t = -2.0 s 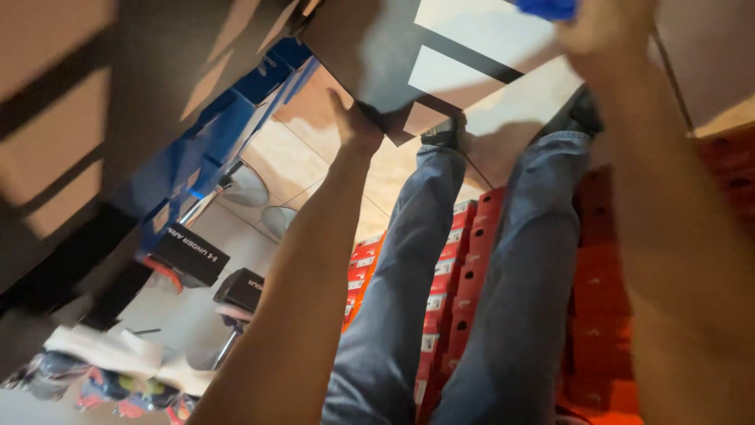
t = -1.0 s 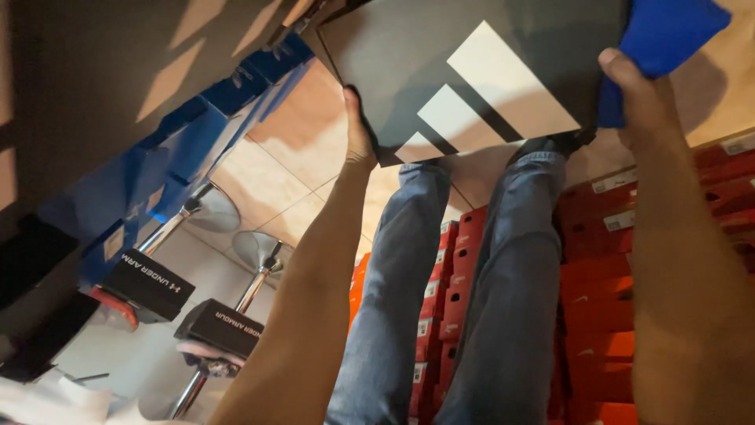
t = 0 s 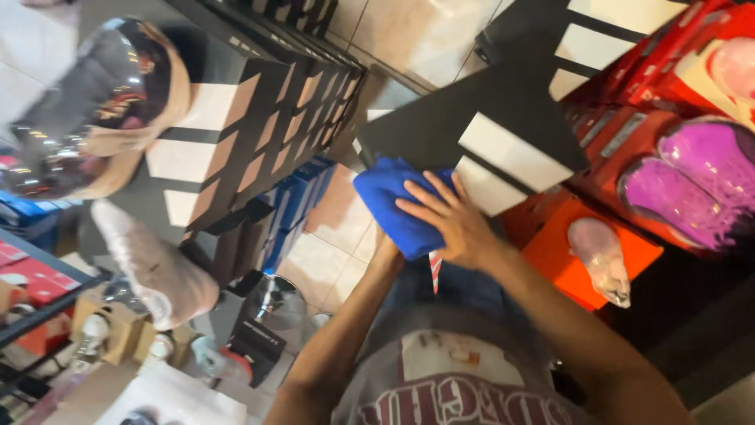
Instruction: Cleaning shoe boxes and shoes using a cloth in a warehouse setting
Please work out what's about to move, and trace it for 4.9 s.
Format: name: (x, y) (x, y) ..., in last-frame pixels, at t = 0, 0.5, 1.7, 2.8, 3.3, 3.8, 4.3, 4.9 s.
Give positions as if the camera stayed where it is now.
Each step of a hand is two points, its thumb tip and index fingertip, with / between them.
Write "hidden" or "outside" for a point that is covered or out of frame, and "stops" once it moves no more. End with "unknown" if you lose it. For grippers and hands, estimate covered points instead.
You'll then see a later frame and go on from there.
blue cleaning cloth: (401, 203) (504, 59) (648, 21) (515, 55) outside outside (521, 66) (362, 163)
black Adidas shoe box: (478, 142) (551, 36) (570, 30) (554, 61) (538, 57) (509, 40) (489, 95) (518, 145)
left hand: (404, 222)/(382, 198) (520, 86)/(452, 74) (564, 47)/(476, 29) (528, 122)/(574, 121) (518, 118)/(575, 115) (505, 100)/(437, 42) (470, 122)/(441, 119) (343, 254)/(342, 254)
right hand: (427, 244)/(412, 186) (511, 115)/(520, 52) (646, 35)/(641, 43) (542, 84)/(535, 49) (545, 32)/(562, 2) outside (514, 108)/(523, 73) (370, 174)/(367, 157)

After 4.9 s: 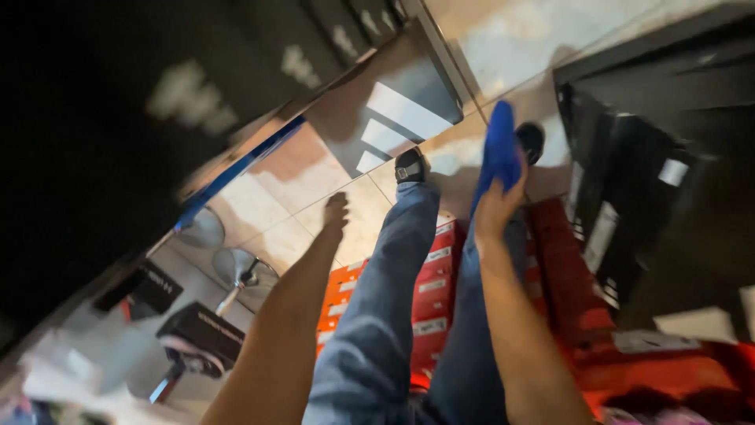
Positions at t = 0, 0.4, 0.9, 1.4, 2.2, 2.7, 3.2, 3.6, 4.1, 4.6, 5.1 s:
blue cleaning cloth: (500, 151) (431, 91) (455, 107) (509, 228) hidden hidden hidden hidden hidden hidden hidden
black Adidas shoe box: (383, 109) (383, 109) (374, 121) (418, 258) hidden hidden hidden hidden hidden hidden hidden
left hand: (344, 196)/(342, 190) (298, 170)/(311, 173) (287, 159)/(307, 165) (281, 241)/(284, 234) unknown
right hand: (495, 179)/(520, 153) (429, 108)/(436, 94) (438, 120)/(441, 115) (473, 243)/(482, 240) unknown

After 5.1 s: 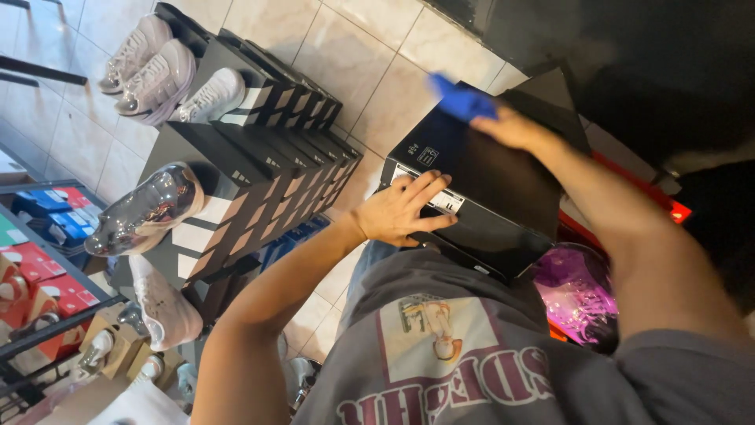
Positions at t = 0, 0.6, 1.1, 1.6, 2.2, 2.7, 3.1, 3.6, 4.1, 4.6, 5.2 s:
blue cleaning cloth: (462, 100) (448, 89) (458, 144) (439, 145) (666, 118) (605, 124) (601, 162) (482, 166) (426, 240) (508, 207) (585, 196)
black Adidas shoe box: (478, 183) (482, 164) (478, 162) (470, 174) (482, 116) (494, 182) (483, 176) stops
white sneaker: (163, 305) (163, 305) (163, 305) (163, 305) (163, 305) (163, 305) (163, 305) (163, 305) (149, 386) (325, 246) (488, 189)
left hand: (427, 234)/(459, 216) (426, 230)/(459, 217) (421, 232)/(460, 217) (427, 231)/(463, 208) (395, 141)/(376, 116) (460, 184)/(444, 186) (387, 244)/(389, 245) (237, 334)/(199, 372) (216, 371)/(220, 372) (357, 268)/(343, 264) (478, 206)/(461, 179)
right hand: (467, 125)/(476, 109) (460, 115)/(463, 97) (494, 173)/(477, 138) (466, 168)/(460, 146) (689, 120)/(674, 118) (584, 159)/(607, 129) (593, 191)/(609, 172) (492, 178)/(493, 166) (428, 243)/(436, 237) (519, 199)/(523, 193) (593, 213)/(586, 191)

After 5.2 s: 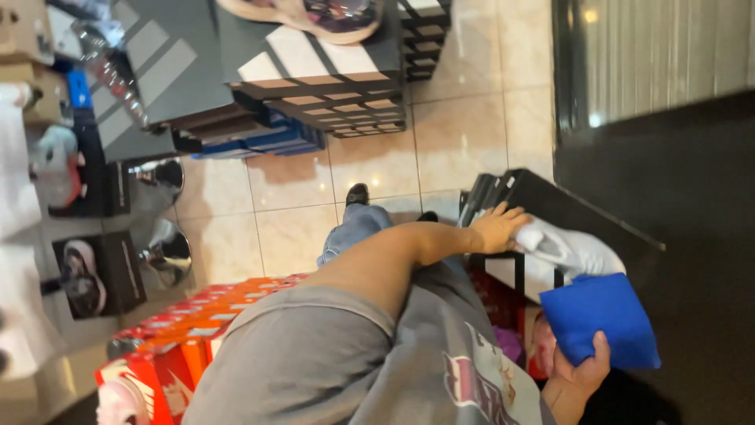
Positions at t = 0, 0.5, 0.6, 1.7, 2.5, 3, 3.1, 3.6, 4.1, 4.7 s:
blue cleaning cloth: (599, 320) (574, 206) (567, 142) (395, 65) (443, 59) (418, 69) (443, 57) (427, 62) (308, 88) (355, 68)
white sneaker: (569, 251) (595, 310) stops
dark plastic-wrapped sneaker: (307, 17) (307, 17) (307, 17) (304, 74) (320, 84) (315, 102) (319, 90) (256, 31) (208, 76) (208, 76)
left hand: (512, 246)/(527, 218) (360, 124)/(342, 98) (335, 96)/(291, 57) (343, 116)/(325, 76) (338, 135)/(363, 133) (316, 155)/(352, 160) (321, 153)/(353, 154) (264, 106)/(225, 93) (236, 106)/(189, 97) (324, 109)/(326, 109)
right hand: (597, 335)/(598, 316) (604, 235)/(585, 205) (573, 175)/(582, 158) (386, 91)/(391, 58) (442, 67)/(445, 63) (413, 90)/(421, 72) (431, 68)/(446, 69) (427, 92)/(443, 72) (320, 137)/(293, 90) (354, 121)/(354, 73)

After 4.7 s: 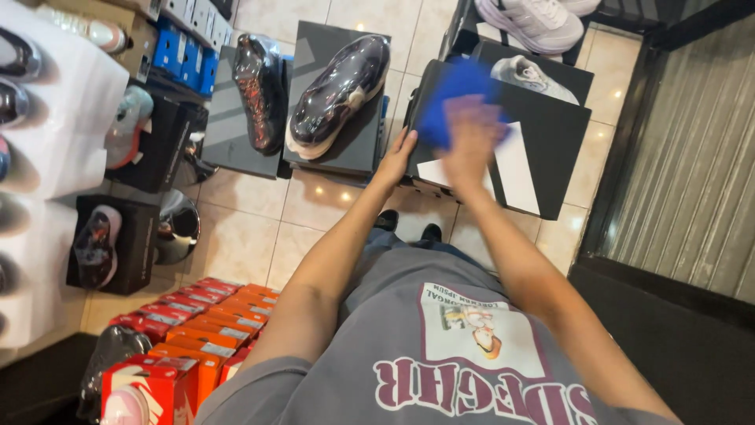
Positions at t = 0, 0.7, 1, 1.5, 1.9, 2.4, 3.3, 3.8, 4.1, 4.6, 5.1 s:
blue cleaning cloth: (460, 100) (447, 115) (549, 114) (520, 120) (584, 144) (572, 286) (514, 244) (492, 228) (469, 230) (455, 225) (484, 250)
black Adidas shoe box: (501, 142) (501, 142) (501, 142) (501, 142) (538, 127) (656, 223) (599, 180) (599, 148) (557, 145) (553, 215) (553, 215)
left hand: (417, 134)/(409, 128) (412, 130)/(404, 122) (408, 129)/(400, 122) (399, 136)/(390, 125) (427, 144)/(398, 134) (576, 223)/(554, 155) (609, 184)/(565, 162) (551, 159)/(512, 149) (543, 156)/(498, 153) (510, 177)/(493, 168) (413, 202)/(406, 198)
right hand: (441, 149)/(460, 107) (432, 163)/(434, 118) (516, 151)/(540, 108) (492, 169)/(507, 137) (563, 160)/(570, 163) (571, 277)/(555, 272) (487, 227)/(487, 231) (487, 234)/(486, 241) (466, 236)/(464, 248) (443, 242)/(459, 224) (476, 255)/(480, 263)

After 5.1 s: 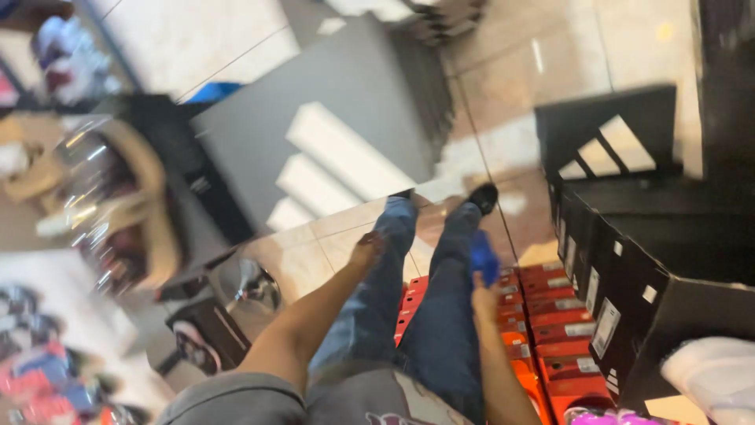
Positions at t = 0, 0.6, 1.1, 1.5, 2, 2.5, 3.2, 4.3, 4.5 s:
blue cleaning cloth: (484, 257) (299, 125) (411, 83) (304, 141) (287, 184) (445, 86) (453, 84) (251, 107) (261, 77)
black Adidas shoe box: (313, 136) (313, 136) (313, 136) (313, 136) (313, 136) (317, 148) (202, 141) (244, 205) (228, 196)
left hand: (382, 237)/(377, 232) (270, 248)/(267, 234) (272, 215)/(263, 191) (270, 220)/(263, 196) (245, 203)/(259, 196) (243, 201)/(255, 199) (264, 237)/(182, 170) (250, 277)/(270, 279) (241, 277)/(264, 276)
right hand: (473, 272)/(488, 272) (318, 180)/(294, 141) (395, 144)/(394, 88) (333, 197)/(296, 156) (319, 227)/(291, 184) (426, 111)/(458, 96) (427, 102)/(460, 101) (277, 151)/(259, 110) (260, 132)/(246, 74)

